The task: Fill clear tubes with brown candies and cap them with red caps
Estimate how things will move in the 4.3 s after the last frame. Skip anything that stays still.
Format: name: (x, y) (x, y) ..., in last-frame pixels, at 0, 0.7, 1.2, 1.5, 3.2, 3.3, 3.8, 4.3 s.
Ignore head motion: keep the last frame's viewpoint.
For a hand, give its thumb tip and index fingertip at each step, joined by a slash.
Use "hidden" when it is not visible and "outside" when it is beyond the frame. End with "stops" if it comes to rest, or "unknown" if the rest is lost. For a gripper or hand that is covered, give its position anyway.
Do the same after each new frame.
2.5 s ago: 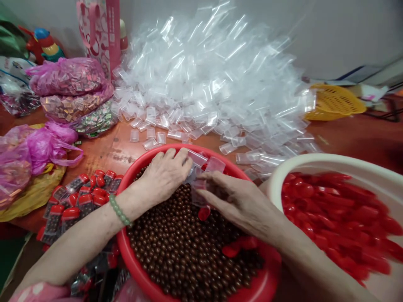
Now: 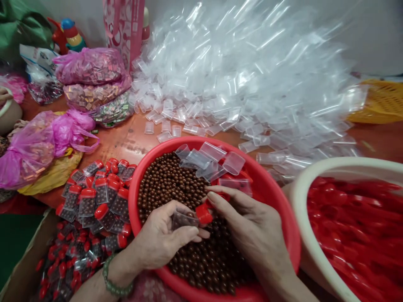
clear plastic tube: (184, 221) (179, 215) (181, 214) (175, 215) (179, 207) (172, 208) (174, 206) (171, 205)
red cap: (204, 214) (207, 211) (204, 205) (188, 209) hidden (184, 204) (178, 195) (181, 197)
left hand: (210, 228)/(198, 221) (189, 225)/(194, 220) (191, 222)/(196, 215) (191, 223)/(198, 219) (184, 214)/(190, 211) (184, 214)/(188, 211) (181, 214)/(179, 216) (183, 211)/(181, 212)
right hand: (208, 195)/(204, 190) (204, 215)/(199, 190) (206, 212)/(199, 195) (195, 214)/(178, 202) unknown

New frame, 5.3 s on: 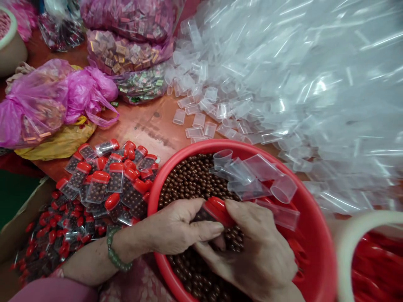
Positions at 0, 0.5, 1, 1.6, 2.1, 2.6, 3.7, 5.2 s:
clear plastic tube: (207, 218) (190, 219) (151, 195) (115, 173) stops
red cap: (219, 211) (196, 204) (162, 186) (130, 168) stops
clear plastic tube: hidden hidden hidden (235, 172) (227, 239) hidden (220, 223) (218, 225)
left hand: (249, 234)/(224, 234) (204, 185)/(206, 205) unknown
right hand: (200, 225)/(221, 198) (199, 225)/(198, 193) (217, 228)/(209, 198) (238, 176)/(226, 165) (228, 253)/(201, 238) (211, 204)/(197, 209) (210, 237)/(199, 212) (279, 271)/(257, 261)

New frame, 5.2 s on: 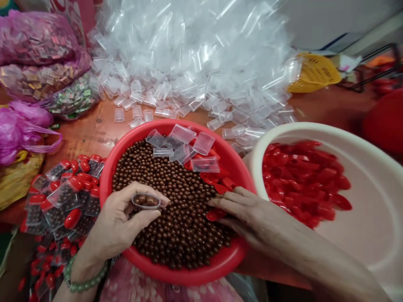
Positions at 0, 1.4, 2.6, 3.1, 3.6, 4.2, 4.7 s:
clear plastic tube: (146, 201) (146, 198) (145, 201) (140, 207) (135, 203) (136, 214) (110, 208)
red cap: (215, 215) (167, 192) (161, 186) (144, 193) (138, 192) (138, 198) (123, 233)
left hand: (160, 205)/(163, 198) (163, 207)/(168, 192) (159, 214)/(161, 203) (164, 215)/(159, 214) (142, 207)/(153, 221) (126, 180)/(153, 217) (97, 219)/(127, 240)
right hand: (217, 213)/(206, 213) (169, 194)/(154, 172) (164, 192)/(155, 180) (148, 198)/(142, 197) (139, 225)/(131, 182) (141, 214)/(122, 191) (137, 209)/(126, 191)

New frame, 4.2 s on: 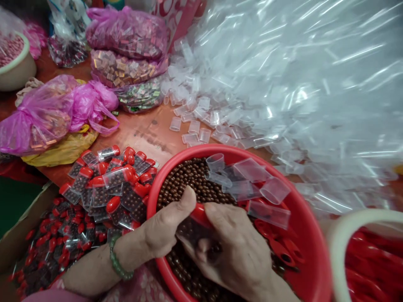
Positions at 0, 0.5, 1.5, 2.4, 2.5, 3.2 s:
clear plastic tube: (192, 229) (160, 208) (117, 181) stops
red cap: (201, 214) (172, 242) (117, 168) stops
clear plastic tube: hidden hidden hidden (210, 217) (216, 223) (228, 253)
left hand: (195, 190)/(211, 241) (164, 219)/(177, 251) (174, 201)/(188, 186) (197, 228)/(199, 191) (208, 233)/(206, 192) (236, 265)/(240, 259)
right hand: (194, 230)/(204, 204) (201, 226)/(192, 202) (206, 197)/(195, 203) (210, 229)/(194, 207) (216, 233)/(198, 211) (240, 258)/(217, 246)

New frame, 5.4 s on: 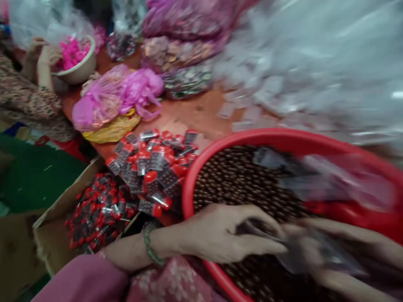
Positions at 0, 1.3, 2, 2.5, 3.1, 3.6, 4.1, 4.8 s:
clear plastic tube: (258, 230) (259, 198) (353, 268) (284, 231) (270, 232) (276, 232) (286, 237) (272, 231)
red cap: hidden hidden outside (350, 268) (330, 257) (298, 257) (369, 265) (342, 239)
left hand: (293, 257)/(301, 247) (266, 206)/(270, 187) (365, 262)/(379, 257) (302, 234)/(298, 226) (308, 258)/(298, 246) (339, 268)/(328, 247) (338, 269)/(328, 261) (291, 244)/(304, 239)

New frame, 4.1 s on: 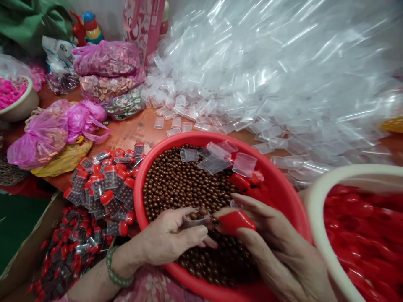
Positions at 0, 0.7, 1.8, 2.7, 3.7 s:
clear plastic tube: (197, 220) (193, 218) (185, 215) (182, 210) (186, 214)
red cap: (235, 221) (217, 209) (202, 207) (191, 201) (185, 205)
left hand: (216, 233)/(224, 227) (202, 225)/(212, 216) (198, 223)/(201, 223) (198, 221)/(192, 220) (201, 230)/(202, 207)
right hand: (237, 226)/(230, 201) (221, 209)/(214, 198) (209, 216)/(201, 206) (196, 206)/(188, 190) (194, 217)/(182, 204)

